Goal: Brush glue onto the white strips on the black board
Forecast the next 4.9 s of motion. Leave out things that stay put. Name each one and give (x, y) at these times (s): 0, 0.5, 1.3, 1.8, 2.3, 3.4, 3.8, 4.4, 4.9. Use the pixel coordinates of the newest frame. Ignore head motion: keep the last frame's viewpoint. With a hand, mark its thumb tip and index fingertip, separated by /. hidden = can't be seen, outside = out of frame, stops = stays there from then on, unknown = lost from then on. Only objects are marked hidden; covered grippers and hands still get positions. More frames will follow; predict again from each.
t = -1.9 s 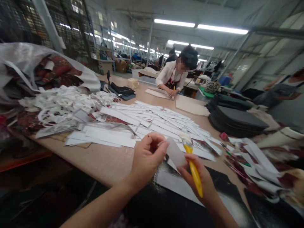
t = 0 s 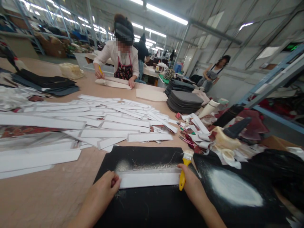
yellow-handled glue brush: (184, 169) (165, 173) (288, 195) (161, 169) (119, 179) (198, 174) (197, 179) (212, 178) (201, 177)
white strip: (149, 180) (151, 183) (151, 183) (151, 183) (151, 183) (151, 183) (151, 183) (151, 183) (162, 185)
left hand: (117, 179)/(116, 183) (129, 195)/(135, 186) unknown
right hand: (188, 176)/(179, 166) (169, 169)/(165, 170) (273, 185)/(267, 187) (163, 167)/(161, 169) (118, 178)/(117, 178) (194, 172)/(192, 173) (199, 175)/(195, 176) (209, 176)/(205, 172) (199, 177)/(195, 168)

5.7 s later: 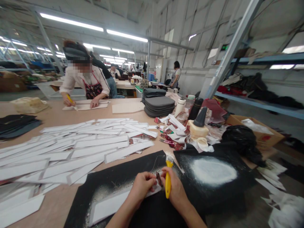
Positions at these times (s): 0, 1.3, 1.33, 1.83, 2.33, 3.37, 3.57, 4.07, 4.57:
yellow-handled glue brush: (168, 175) (169, 172) (169, 172) (170, 172) (160, 176) (161, 175) (159, 177) (154, 188) (139, 191)
white strip: (123, 199) (123, 199) (123, 199) (124, 200) (117, 204) (89, 177) (84, 172) stops
left hand: (157, 180)/(157, 180) (158, 176)/(158, 180) (159, 176)/(159, 181) (152, 178)/(152, 180) (146, 178)/(145, 180) unknown
right hand: (163, 178)/(161, 171) (163, 176)/(163, 169) (163, 176)/(162, 169) (166, 176)/(164, 169) (161, 181)/(155, 173) (155, 187)/(154, 175) (152, 186)/(152, 176) (157, 195)/(149, 191) (137, 199)/(129, 190)

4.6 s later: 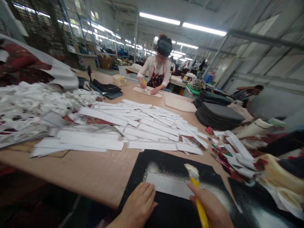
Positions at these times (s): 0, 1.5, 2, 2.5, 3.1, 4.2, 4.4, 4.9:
yellow-handled glue brush: (197, 193) (242, 199) (158, 180) (159, 161) (126, 147) (136, 146) (170, 163) (214, 194)
white strip: (91, 143) (91, 143) (91, 143) (91, 143) (80, 141) (47, 139) (141, 170) (196, 182)
right hand: (192, 199)/(186, 185) (230, 192)/(227, 194) (166, 179)/(165, 179) (149, 163)/(149, 158) (127, 148)/(120, 146) (123, 154)/(126, 143) (155, 167)/(160, 151) (201, 197)/(200, 184)

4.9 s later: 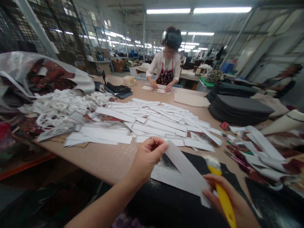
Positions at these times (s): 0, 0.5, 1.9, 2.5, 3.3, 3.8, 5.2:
yellow-handled glue brush: (220, 190) (233, 193) (207, 191) (257, 212) (207, 185) (183, 172) (274, 208)
white strip: (186, 168) (190, 185) (190, 183) stops
left hand: (169, 146)/(165, 149) (155, 171)/(153, 174) (159, 180)/(166, 176) (163, 187)/(167, 181) (182, 208)/(179, 189) (178, 199)/(179, 187) (223, 191)/(222, 194)
right hand: (205, 191)/(206, 179) (220, 193)/(220, 187) (203, 189)/(195, 176) (252, 203)/(246, 204) unknown

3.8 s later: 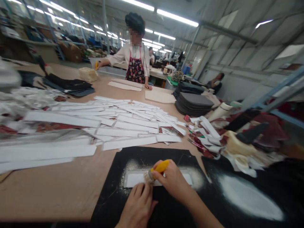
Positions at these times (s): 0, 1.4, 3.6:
yellow-handled glue brush: (157, 170) (219, 177) (171, 175)
white strip: (159, 180) (159, 180) (131, 142)
left hand: (155, 199)/(154, 186) (190, 175)/(189, 177) (124, 148)/(127, 144)
right hand: (161, 166)/(161, 168) (218, 173)/(213, 172) (172, 184)/(165, 172)

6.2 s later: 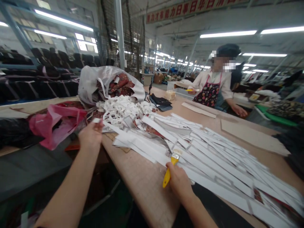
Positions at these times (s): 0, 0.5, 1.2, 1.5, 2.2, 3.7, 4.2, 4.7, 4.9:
yellow-handled glue brush: (171, 168) (224, 199) outside outside outside hidden outside hidden outside
white strip: (119, 133) (194, 159) outside outside outside outside stops
left hand: (100, 122)/(101, 121) (190, 195)/(198, 195) outside outside outside unknown
right hand: (172, 170)/(167, 168) (205, 199)/(206, 181) outside outside outside unknown

